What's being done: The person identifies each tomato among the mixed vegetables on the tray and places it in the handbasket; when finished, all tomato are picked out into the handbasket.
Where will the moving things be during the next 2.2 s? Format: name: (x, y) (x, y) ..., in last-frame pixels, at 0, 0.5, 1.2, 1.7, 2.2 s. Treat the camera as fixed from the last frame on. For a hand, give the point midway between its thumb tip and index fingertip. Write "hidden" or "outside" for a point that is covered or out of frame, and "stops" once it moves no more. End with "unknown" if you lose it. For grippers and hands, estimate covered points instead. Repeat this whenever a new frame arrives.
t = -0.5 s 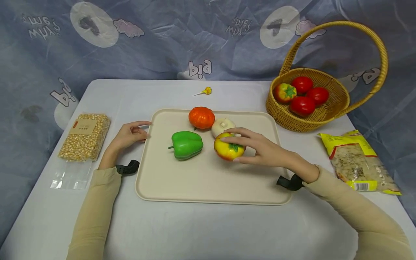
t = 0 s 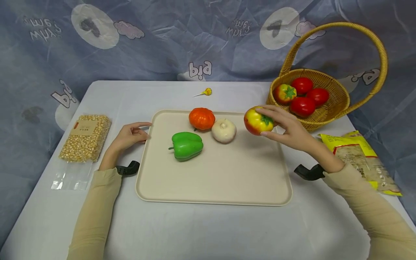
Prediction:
yellow-red tomato: (259, 121) (286, 103) (291, 101) (295, 107) (297, 107)
right hand: (265, 123) (292, 103) (297, 98) (300, 102) (301, 101)

